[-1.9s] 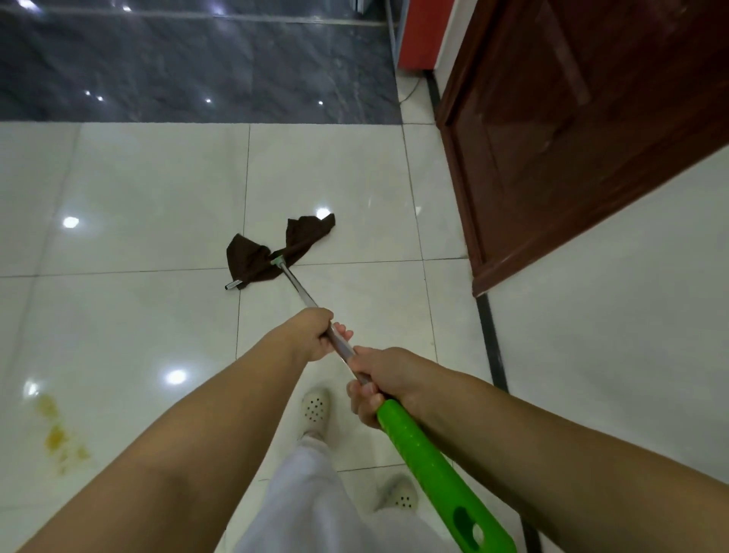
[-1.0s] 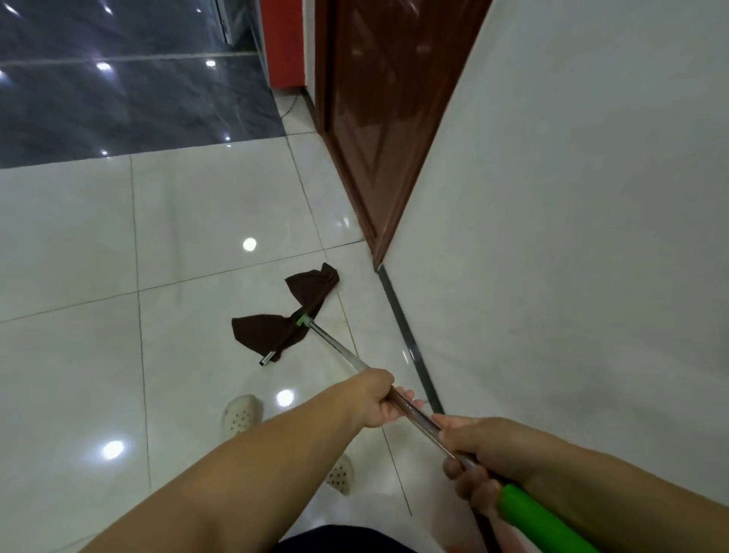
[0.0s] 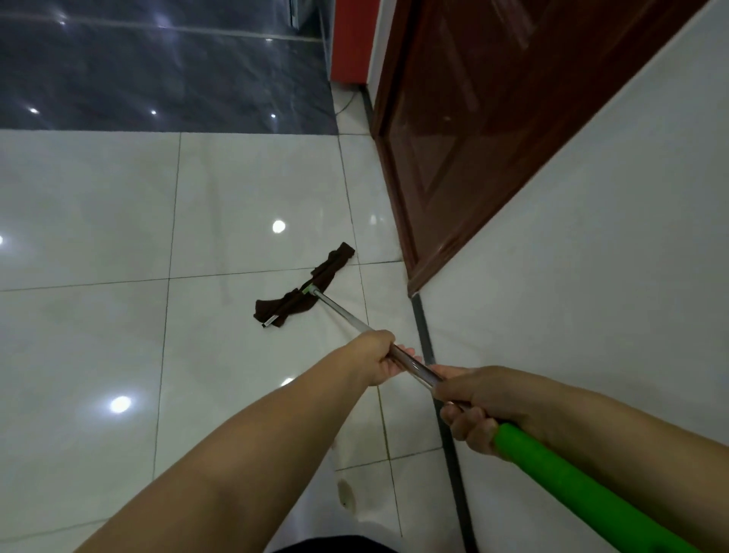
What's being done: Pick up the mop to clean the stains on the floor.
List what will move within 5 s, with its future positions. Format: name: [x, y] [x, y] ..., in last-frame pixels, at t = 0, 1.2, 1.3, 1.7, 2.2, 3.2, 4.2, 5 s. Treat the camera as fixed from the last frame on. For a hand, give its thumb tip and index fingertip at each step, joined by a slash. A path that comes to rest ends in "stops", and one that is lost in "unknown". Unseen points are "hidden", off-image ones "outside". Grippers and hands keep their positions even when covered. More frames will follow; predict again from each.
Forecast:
mop with green grip and brown cloth: [362, 327] [297, 123] [304, 114] [289, 86] [208, 37] [136, 5] [271, 35] outside
left hand: [396, 339]/[404, 345] [319, 143]/[329, 143] [327, 132]/[333, 134] [313, 109]/[318, 100] [244, 60]/[248, 52] [154, 31]/[162, 22] [258, 57]/[261, 47] outside
right hand: [435, 398]/[415, 375] [356, 113]/[364, 115] [366, 99]/[377, 95] [356, 61]/[340, 83] outside/[257, 10] outside outside outside

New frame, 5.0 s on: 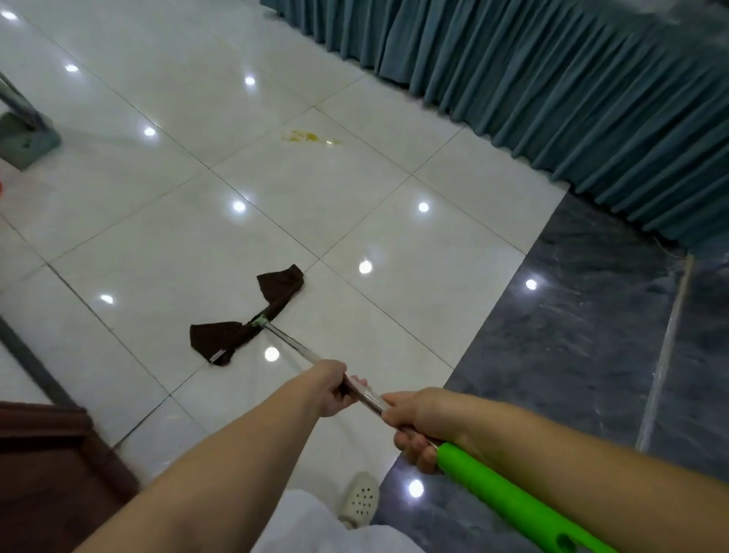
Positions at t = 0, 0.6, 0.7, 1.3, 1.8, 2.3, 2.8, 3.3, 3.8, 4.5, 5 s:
mop with green grip and brown cloth: [312, 358] [401, 344] [389, 330] [290, 223] [229, 153] [216, 175] [218, 262] [218, 323] [159, 281] [21, 147] [37, 96]
left hand: [346, 370]/[357, 382] [425, 356]/[439, 369] [414, 344]/[425, 357] [316, 246]/[324, 254] [256, 181]/[261, 184] [244, 198]/[251, 206] [259, 284]/[269, 295] [263, 333]/[273, 348] [207, 298]/[212, 303] [76, 184]/[69, 183] [87, 136]/[82, 135]
right hand: [392, 421]/[368, 403] [485, 404]/[464, 384] [467, 387]/[447, 367] [332, 249]/[317, 242] [254, 168]/[246, 165] [243, 193]/[231, 187] [260, 294]/[247, 285] [263, 373]/[253, 360] [173, 321]/[172, 319] outside [8, 106]/outside

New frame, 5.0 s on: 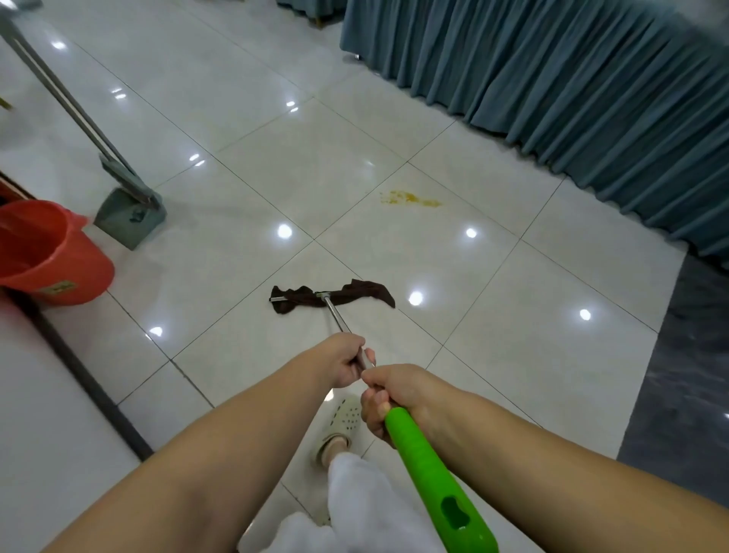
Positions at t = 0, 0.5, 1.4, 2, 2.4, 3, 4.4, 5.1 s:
mop with green grip and brown cloth: [343, 327] [332, 212] [285, 99] [308, 113] [336, 165] [339, 236] [365, 82] [407, 66]
left hand: [361, 342]/[365, 349] [348, 240]/[350, 240] [299, 131]/[298, 129] [320, 149]/[321, 154] [344, 205]/[346, 209] [349, 285]/[355, 294] [369, 123]/[367, 119] [410, 98]/[409, 100]
right hand: [359, 382]/[364, 378] [341, 239]/[345, 227] [273, 106]/[276, 100] [293, 117]/[293, 106] [310, 170]/[314, 155] [301, 251]/[307, 233] [347, 82]/[352, 70] [393, 62]/[397, 54]

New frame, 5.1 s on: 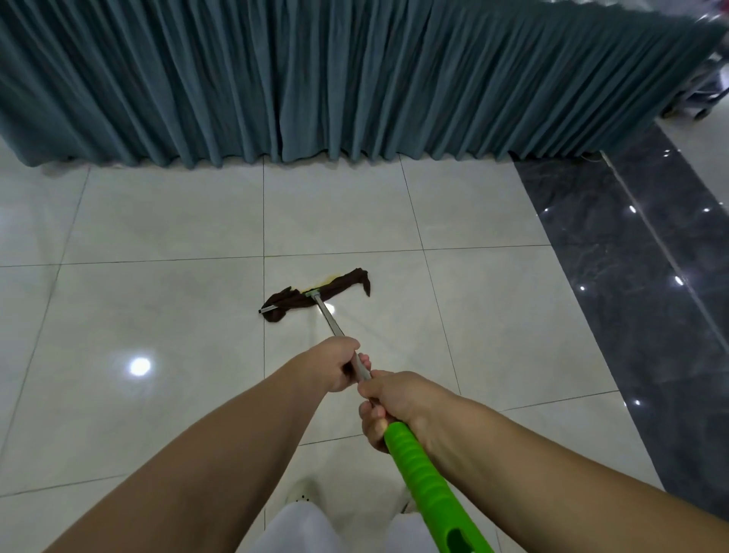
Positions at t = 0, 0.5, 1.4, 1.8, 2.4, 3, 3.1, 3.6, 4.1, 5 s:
mop with green grip and brown cloth: [337, 331] [388, 284] [550, 291] [508, 239] [450, 170] [437, 149] [446, 148] [498, 127] [467, 123] [360, 83]
left hand: [359, 347]/[362, 352] [400, 296]/[406, 301] [551, 307]/[563, 314] [513, 252]/[518, 262] [453, 187]/[456, 191] [436, 166]/[443, 163] [445, 164]/[450, 164] [493, 139]/[504, 135] [464, 135]/[467, 136] [362, 92]/[364, 94]
right hand: [360, 396]/[352, 375] [430, 324]/[422, 317] [640, 324]/[630, 306] [586, 257]/[573, 241] [511, 173]/[500, 162] [490, 146]/[467, 149] [499, 142]/[478, 146] [555, 103]/[536, 114] [523, 101]/[507, 112] [403, 40]/[390, 55]

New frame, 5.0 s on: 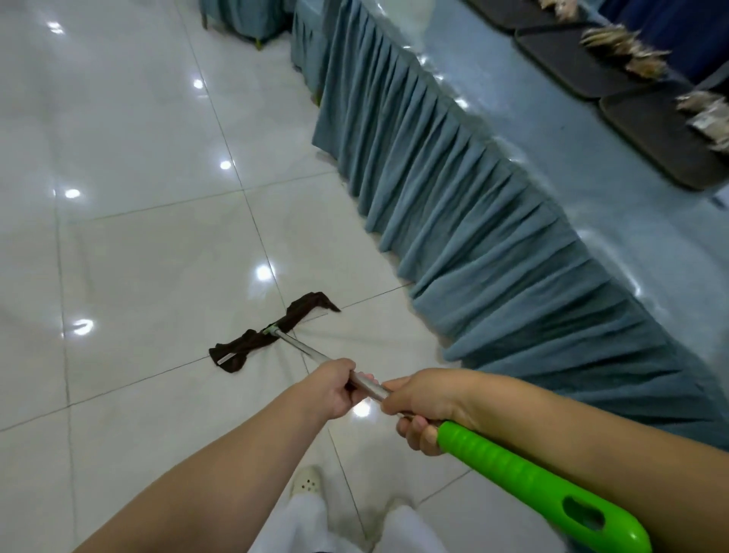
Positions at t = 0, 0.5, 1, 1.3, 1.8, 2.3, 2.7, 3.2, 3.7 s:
mop with green grip and brown cloth: [322, 359] [304, 313] [378, 302] [423, 291] [379, 287] [270, 258] [171, 248] [145, 250] [221, 199]
left hand: [354, 367]/[359, 372] [324, 318]/[330, 323] [389, 304]/[393, 308] [434, 291]/[433, 297] [387, 292]/[398, 291] [289, 260]/[299, 257] [194, 250]/[205, 254] [163, 256]/[176, 257] [231, 206]/[239, 206]
right hand: [390, 407]/[367, 393] [364, 338]/[348, 333] [453, 306]/[428, 304] [503, 292]/[489, 289] [449, 292]/[423, 288] [336, 243]/[310, 247] [230, 234]/[215, 240] [204, 237]/[194, 244] [269, 165]/[265, 181]

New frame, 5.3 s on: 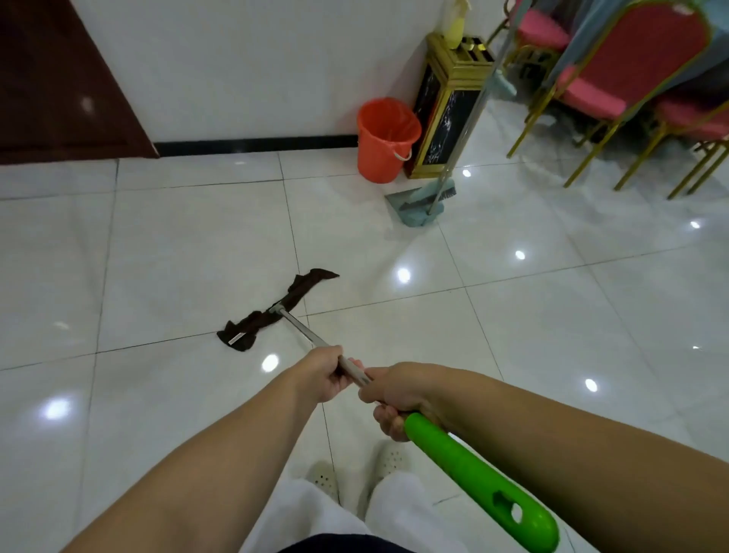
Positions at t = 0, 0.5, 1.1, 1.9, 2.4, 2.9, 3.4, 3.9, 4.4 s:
mop with green grip and brown cloth: [319, 342] [269, 242] [222, 134] [129, 20] outside outside outside outside outside
left hand: [342, 349]/[348, 358] [287, 258]/[292, 255] [243, 160]/[249, 167] [170, 57]/[168, 53] [162, 4]/outside outside outside outside outside
right hand: [366, 395]/[349, 383] [293, 264]/[290, 257] [231, 132]/[227, 117] outside/[131, 3] outside outside outside outside outside

